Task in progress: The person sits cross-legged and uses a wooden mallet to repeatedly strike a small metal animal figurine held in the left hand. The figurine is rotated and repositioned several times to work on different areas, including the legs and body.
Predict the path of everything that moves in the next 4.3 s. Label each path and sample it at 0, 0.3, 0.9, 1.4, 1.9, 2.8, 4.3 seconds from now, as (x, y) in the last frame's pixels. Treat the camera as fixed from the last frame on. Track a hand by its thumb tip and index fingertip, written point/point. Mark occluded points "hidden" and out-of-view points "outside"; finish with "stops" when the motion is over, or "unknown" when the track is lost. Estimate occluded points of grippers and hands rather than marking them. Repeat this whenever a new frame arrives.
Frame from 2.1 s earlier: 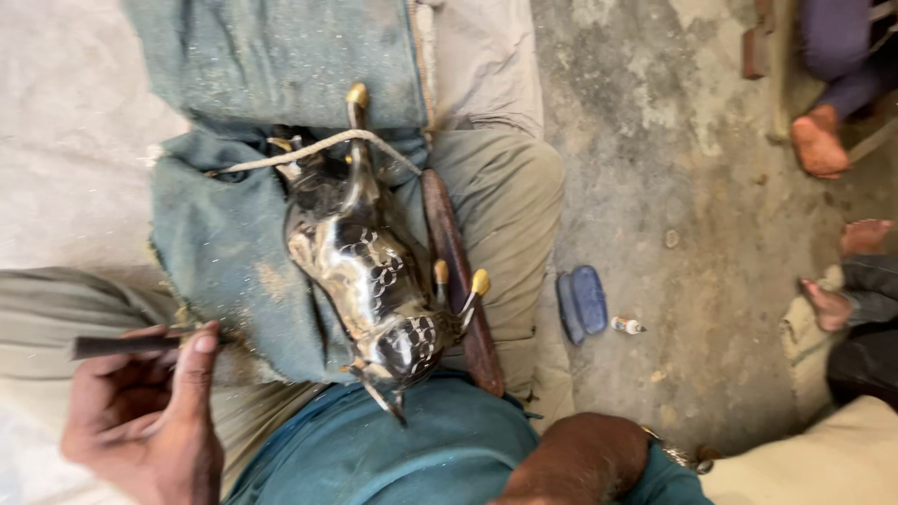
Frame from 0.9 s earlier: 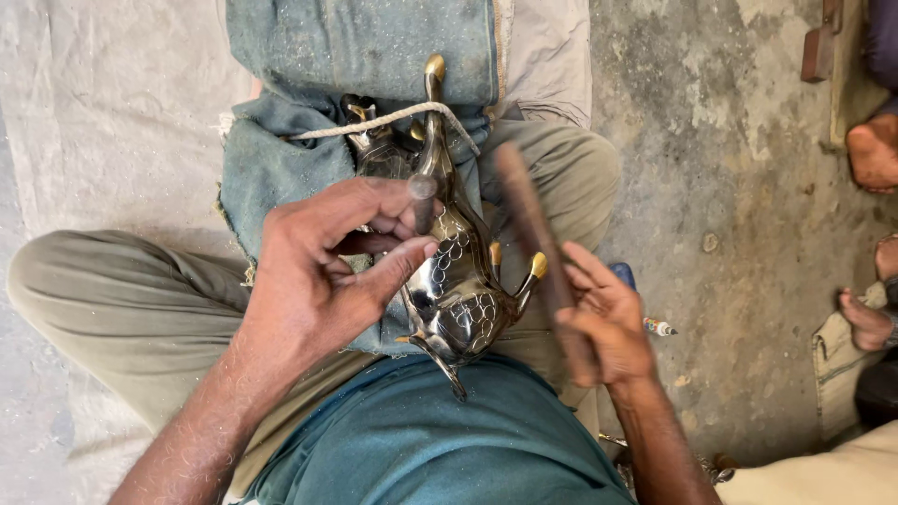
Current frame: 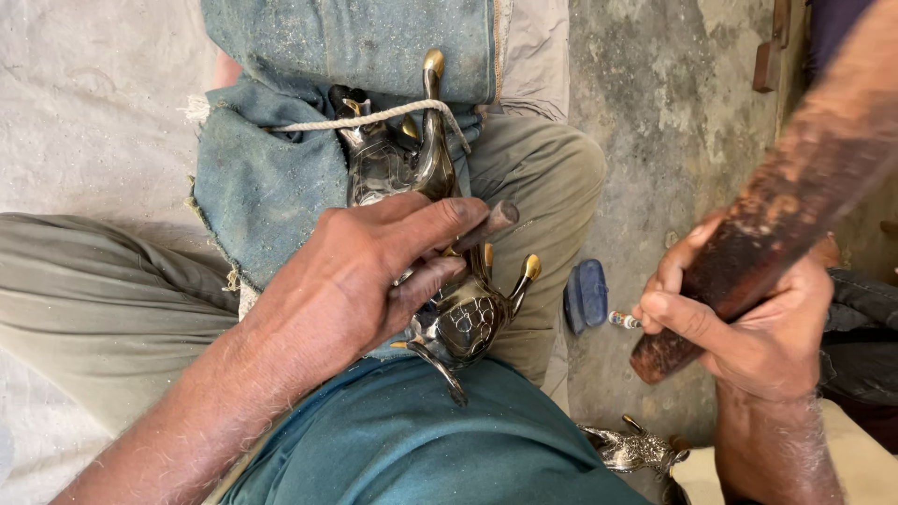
metal chisel: (480, 231) (483, 240) (512, 282) (486, 231) (485, 255) (394, 214) (496, 290)
wooden mallet stick: (786, 203) (609, 250) (636, 310) (643, 288) (666, 280) (490, 102) (603, 322)
left hand: (455, 270)/(481, 204) (454, 275)/(496, 219) (452, 269)/(526, 265) (448, 261)/(499, 217) (454, 276)/(505, 233) (417, 263)/(388, 204) (425, 274)/(518, 276)
right hand: (658, 290)/(692, 236) (628, 306)/(644, 284) (589, 337)/(611, 332) (570, 345)/(588, 315) (603, 327)/(633, 276) (605, 170)/(566, 70) (598, 355)/(644, 336)

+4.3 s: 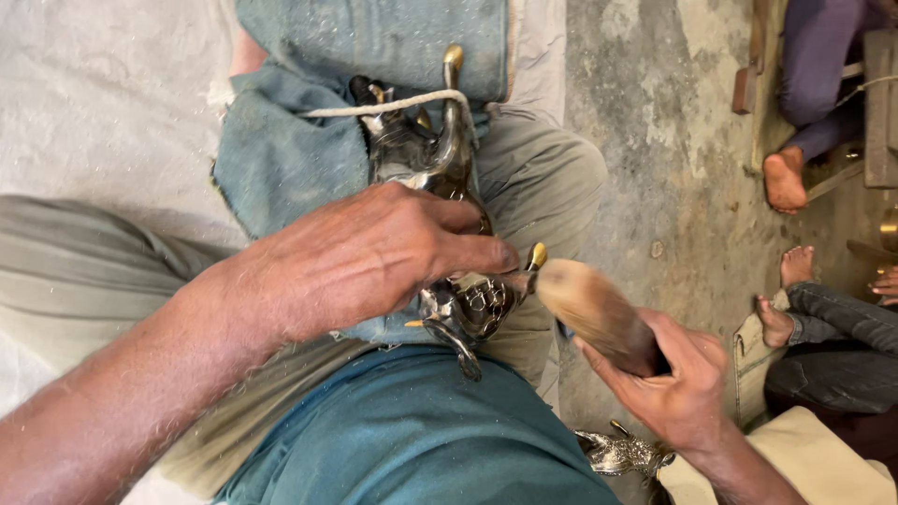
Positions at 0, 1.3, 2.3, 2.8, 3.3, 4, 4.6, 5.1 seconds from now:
metal chisel: (505, 278) (494, 241) (388, 205) (389, 222) (383, 168) (403, 162) (449, 175) (492, 190)
wooden mallet stick: (600, 317) (706, 276) (450, 85) (468, 150) (698, 42) (628, 13) (606, 151) (660, 255)
left hand: (437, 262)/(526, 265) (460, 258)/(506, 221) (422, 245)/(383, 192) (421, 243)/(381, 207) (416, 209)/(384, 161) (430, 220)/(402, 159) (447, 225)/(448, 150) (459, 230)/(504, 175)
right hand: (594, 351)/(638, 332) (611, 323)/(640, 310) (574, 122)/(529, 42) (628, 187)/(573, 88) (646, 111)/(661, 18) (624, 98)/(600, 14) (650, 209)/(667, 143) (596, 336)/(618, 270)

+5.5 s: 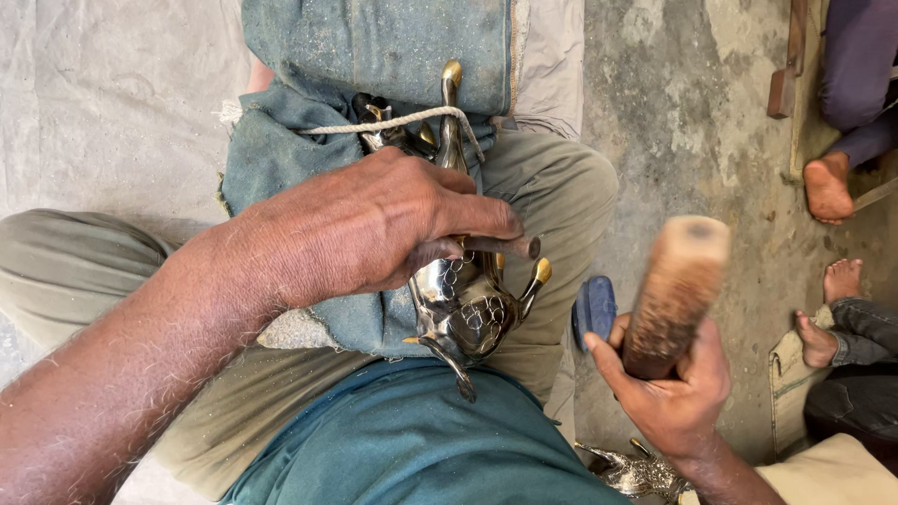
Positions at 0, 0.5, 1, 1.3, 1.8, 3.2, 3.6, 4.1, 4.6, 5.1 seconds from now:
metal chisel: (501, 245) (491, 218) (444, 189) (410, 183) (392, 199) (508, 300) (486, 248) (500, 257) (479, 254) (453, 212)
wooden mallet stick: (673, 297) (725, 251) (668, 120) (649, 47) (619, 9) (634, 326) (759, 304) (610, 301) (603, 295) (669, 160)
left hand: (461, 254)/(519, 230) (461, 244)/(506, 203) (440, 238)/(442, 166) (431, 235)/(408, 169) (427, 239)/(389, 193) (448, 282)/(518, 273) (463, 253)/(503, 245) (445, 258)/(511, 235) (460, 268)/(501, 240) (441, 248)/(458, 193)
right hand: (596, 337)/(649, 302) (610, 316)/(660, 258) (648, 211)/(672, 167) (605, 128)/(604, 62) (556, 64)/(578, 21) (638, 352)/(658, 327) (621, 329)/(651, 311) (587, 353)/(619, 320) (614, 348)/(645, 319) (670, 267)/(689, 188)

